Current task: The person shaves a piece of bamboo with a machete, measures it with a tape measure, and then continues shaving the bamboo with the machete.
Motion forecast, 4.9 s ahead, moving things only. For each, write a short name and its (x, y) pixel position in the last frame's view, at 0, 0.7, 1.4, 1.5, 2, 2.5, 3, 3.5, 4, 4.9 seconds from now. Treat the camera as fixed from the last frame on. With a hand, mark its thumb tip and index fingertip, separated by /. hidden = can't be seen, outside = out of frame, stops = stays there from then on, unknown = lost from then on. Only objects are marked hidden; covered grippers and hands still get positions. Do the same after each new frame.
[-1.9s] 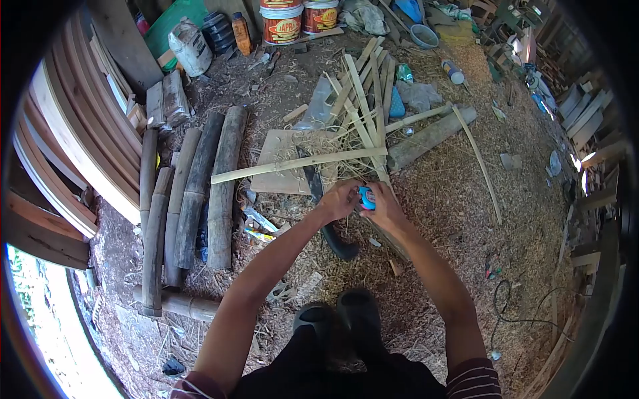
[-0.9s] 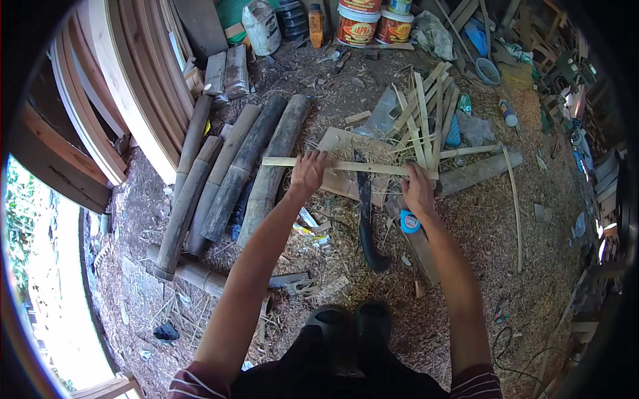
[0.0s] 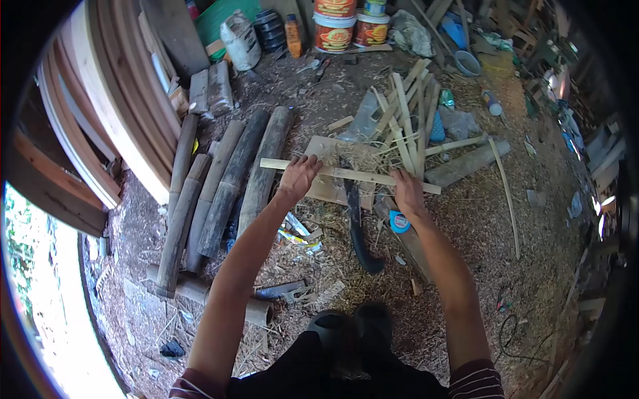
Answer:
flat bamboo strip: (350, 175) (485, 229) (504, 204) (504, 204) (506, 202) (505, 195) stops
flat bamboo strip: (421, 128) (421, 128) (421, 128) (421, 128) (421, 128) (421, 128) (421, 128) (423, 116) (439, 110) (314, 139)
left hand: (314, 171)/(318, 164) (471, 201)/(480, 201) (498, 178)/(504, 180) (498, 178)/(505, 180) (501, 176)/(508, 178) (468, 144)/(474, 142) (386, 124)/(391, 117) (413, 148)/(425, 137) (429, 141)/(446, 128) (353, 146)/(354, 140)
right hand: (396, 184)/(394, 176) (495, 268)/(500, 257) (509, 236)/(513, 231) (509, 236)/(513, 230) (511, 233)/(516, 230) (516, 204)/(521, 205) (436, 143)/(443, 139) (423, 154)/(429, 159) (447, 158)/(454, 159) (396, 156)/(397, 148)

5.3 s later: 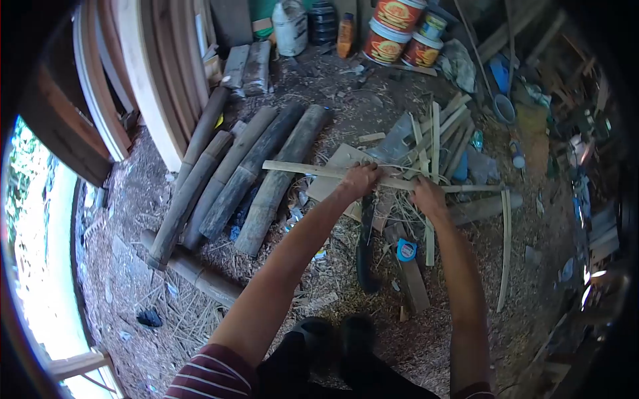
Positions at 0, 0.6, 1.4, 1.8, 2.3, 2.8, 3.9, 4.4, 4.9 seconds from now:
blue tape measure: (406, 250) (406, 250) (402, 245) (394, 206) (350, 188) (370, 182) (371, 183) (409, 195) (448, 208)
left hand: (374, 189)/(380, 176) (372, 196)/(377, 183) (395, 239)/(398, 234) (373, 202)/(370, 196) (283, 178)/(281, 176) (263, 161)/(262, 160) stops
right hand: (415, 194)/(416, 185) (421, 202)/(416, 192) (399, 258)/(407, 229) (387, 214)/(390, 195) (337, 193)/(346, 185) (366, 181)/(375, 180) (366, 183)/(374, 185) (405, 195)/(412, 194) (440, 209)/(445, 207)

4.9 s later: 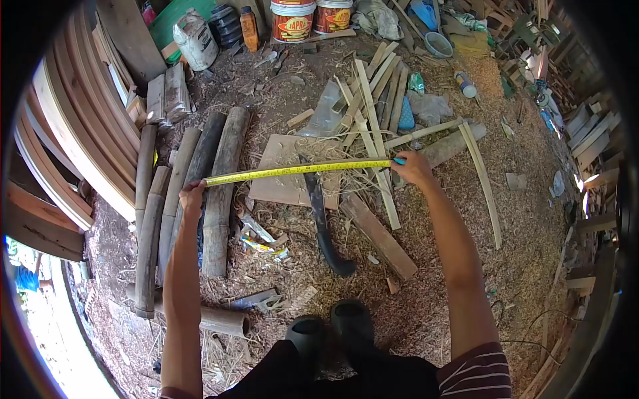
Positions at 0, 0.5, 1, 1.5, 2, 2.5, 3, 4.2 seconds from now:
blue tape measure: (399, 162) (398, 159) (396, 159) (396, 159) (394, 158) (396, 156) (386, 147) (361, 201)
left hand: (203, 180)/(201, 181) (203, 182)/(201, 183) (202, 181)/(201, 182) (202, 181)/(201, 182) (202, 180)/(200, 180) (202, 180)/(200, 181) (194, 167)/(193, 166) (353, 200)/(354, 187)
right hand: (392, 165)/(398, 161) (391, 163)/(398, 158) (390, 163)/(398, 157) (388, 163)/(399, 155) (385, 162)/(399, 154) (386, 160)/(402, 153) (380, 150)/(389, 144) (357, 212)/(360, 186)

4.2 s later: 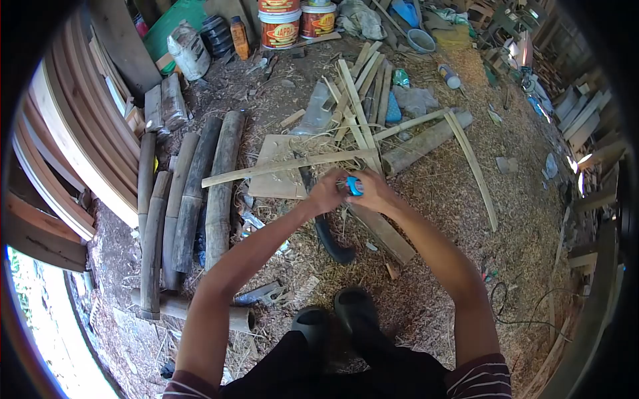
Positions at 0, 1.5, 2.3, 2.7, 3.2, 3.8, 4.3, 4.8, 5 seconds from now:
blue tape measure: (353, 186) (412, 226) stops
flat bamboo strip: (289, 165) (289, 165) (289, 165) (289, 165) (279, 166) (230, 145) (204, 120) (193, 118) (208, 110)
black-handled machete: (316, 204) (316, 204) (319, 208) (347, 222) (339, 144) (298, 140) (293, 135) (273, 136) (269, 143)
left hand: (347, 188)/(347, 176) (386, 216)/(397, 201) (305, 201)/(313, 189) (318, 212)/(324, 207) (262, 170)/(254, 175) (200, 133)/(207, 137) (183, 83)/(185, 94) (136, 62)/(154, 73) (163, 45)/(176, 55)
right hand: (351, 199)/(352, 174) (415, 215)/(418, 192) (319, 235)/(335, 218) (356, 253)/(364, 243) (356, 171)/(359, 155) (311, 165)/(319, 148) (287, 161)/(301, 171) (271, 174)/(284, 179) (262, 172)/(273, 180)

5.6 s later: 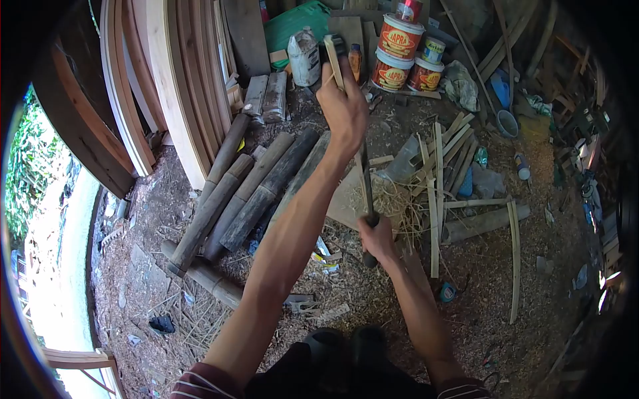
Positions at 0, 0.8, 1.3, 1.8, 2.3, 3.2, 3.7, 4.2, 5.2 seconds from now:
flat bamboo strip: (350, 130) (357, 126) (354, 125) (362, 119) (362, 112) (349, 122) (346, 124) (348, 123) (381, 129)
black-handled machete: (367, 188) (366, 178) (370, 177) (426, 124) (408, 122) (371, 184) (368, 186) (418, 106) (387, 176)
left hand: (345, 58)/(349, 70) (375, 49)/(364, 59) (373, 20)/(362, 38) (352, 24)/(366, 48) (350, 21)/(364, 49) (336, 17)/(351, 46) (322, 27)/(339, 54) (326, 25)/(342, 52) (392, 29)/(399, 52)
right hand: (360, 217)/(363, 224) (360, 205)/(367, 219) (365, 203)/(372, 216) (394, 163)/(394, 178) (392, 170)/(398, 187) (362, 204)/(367, 211) (362, 213)/(367, 222) (380, 155)/(384, 167) (374, 210)/(383, 217)

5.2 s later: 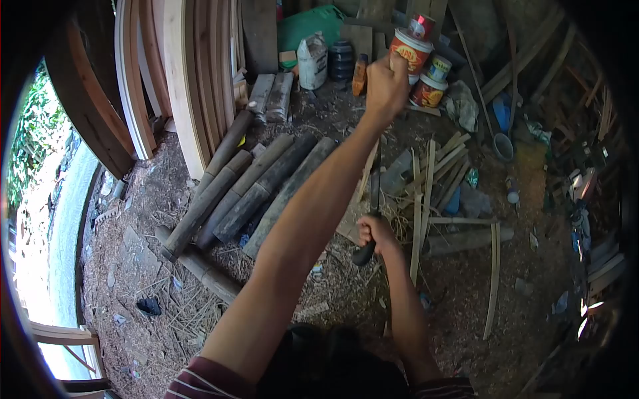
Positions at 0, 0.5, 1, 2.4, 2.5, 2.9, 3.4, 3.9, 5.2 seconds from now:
flat bamboo strip: (373, 150) (371, 146) (364, 133) (343, 139) (341, 138) (342, 140) (351, 141) (364, 142) (353, 143)
black-handled machete: (375, 190) (367, 202) (368, 174) (363, 188) (363, 189) (361, 191) (364, 192) (367, 204) (362, 231)
left hand: (396, 59)/(400, 79) (381, 47)/(388, 76) (367, 43)/(371, 70) (335, 46)/(341, 69) (330, 47)/(335, 74) (335, 46)/(339, 72) (352, 48)/(358, 70) (383, 45)/(382, 70) (363, 43)/(365, 73)
right hand: (360, 219)/(368, 226) (355, 228)/(360, 234) (356, 205)/(360, 213) (352, 219)/(359, 224) (354, 217)/(361, 222) (355, 214)/(358, 221) (354, 215)/(361, 221) (361, 227)/(367, 231) (353, 255)/(358, 259)

